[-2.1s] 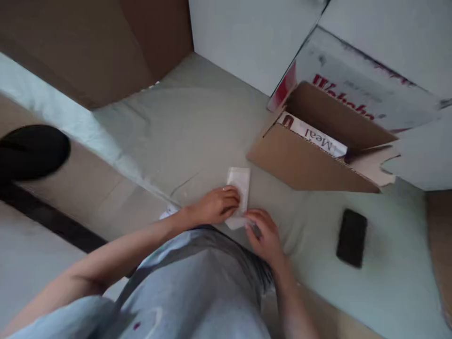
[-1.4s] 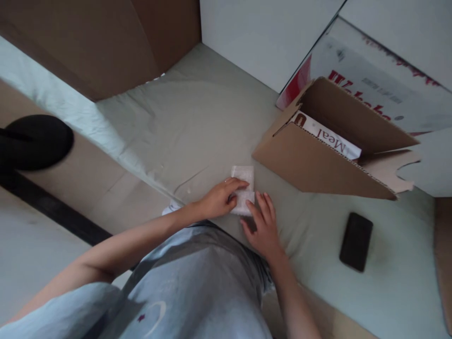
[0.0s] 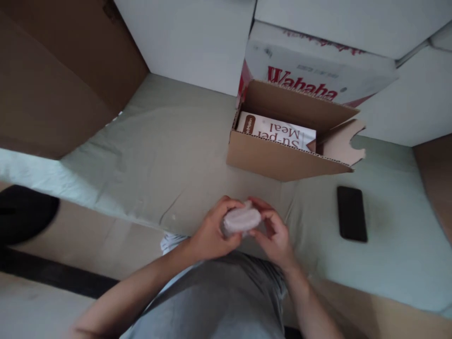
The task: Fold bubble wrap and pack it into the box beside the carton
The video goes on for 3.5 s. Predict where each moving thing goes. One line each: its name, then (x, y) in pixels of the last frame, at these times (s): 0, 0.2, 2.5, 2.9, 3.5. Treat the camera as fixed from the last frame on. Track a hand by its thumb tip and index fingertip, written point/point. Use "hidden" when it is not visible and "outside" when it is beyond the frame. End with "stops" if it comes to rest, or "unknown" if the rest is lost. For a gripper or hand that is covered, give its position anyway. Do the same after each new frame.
clear bubble wrap sheet: (242, 219) (278, 234) hidden (301, 173) (312, 156)
open narrow brown cardboard box: (290, 137) (290, 137) hidden (249, 167) (273, 144)
left hand: (239, 230)/(244, 207) (259, 249)/(276, 210) unknown
right hand: (250, 229)/(256, 223) (298, 242)/(305, 237) unknown

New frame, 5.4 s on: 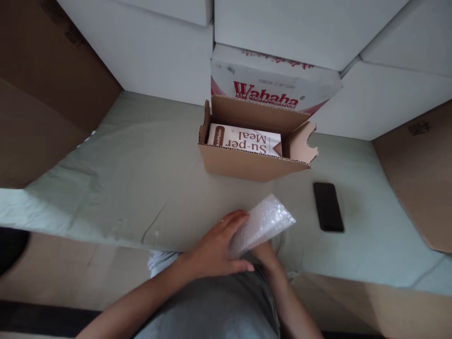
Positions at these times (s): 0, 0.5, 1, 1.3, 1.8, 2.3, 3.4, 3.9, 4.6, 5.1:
clear bubble wrap sheet: (261, 225) (237, 230) (243, 224) (235, 215) (237, 216) (232, 219) (238, 208) stops
left hand: (250, 263)/(251, 217) (230, 222)/(233, 215) (230, 232)/(233, 224) (202, 209)/(199, 193) (226, 237)/(228, 211) (227, 212)/(227, 188) (207, 215)/(210, 208) (208, 211)/(211, 198) (208, 220)/(216, 212) (206, 210)/(206, 207)

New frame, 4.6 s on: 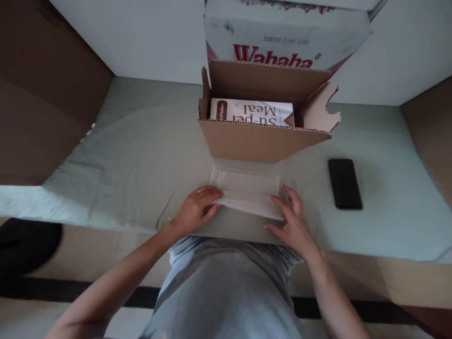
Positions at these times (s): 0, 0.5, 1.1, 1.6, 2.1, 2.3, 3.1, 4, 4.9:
clear bubble wrap sheet: (246, 194) (245, 191) (244, 186) (233, 197) (235, 201) (236, 198) (235, 191) (233, 190) (362, 150)
left hand: (218, 205)/(225, 196) (215, 195)/(215, 192) (216, 181)/(212, 168) (239, 226)/(246, 213) (231, 233)/(241, 216) (238, 233)/(239, 219) (235, 206)/(233, 187) (222, 193)/(218, 183) (225, 203)/(223, 167)
right hand: (268, 217)/(270, 199) (277, 198)/(278, 189) (272, 188)/(275, 173) (256, 226)/(251, 205) (259, 227)/(245, 221) (252, 223)/(242, 216) (247, 211)/(234, 201) (239, 201)/(237, 188) (357, 159)/(380, 137)

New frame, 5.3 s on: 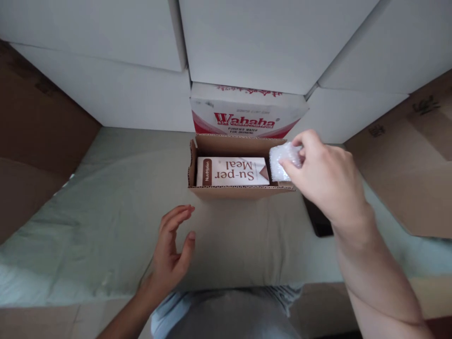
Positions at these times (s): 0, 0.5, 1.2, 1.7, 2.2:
clear bubble wrap sheet: (284, 161) (272, 170) (274, 177) (291, 215) (262, 214)
open narrow brown cardboard box: (244, 169) (244, 169) (242, 173) (252, 219) (216, 218)
left hand: (193, 234)/(190, 214) (189, 232)/(185, 215) (205, 205)/(193, 182) (200, 256)/(198, 255) (191, 253)/(186, 250)
right hand: (284, 159)/(291, 148) (272, 166)/(273, 167) (275, 200)/(275, 189) unknown

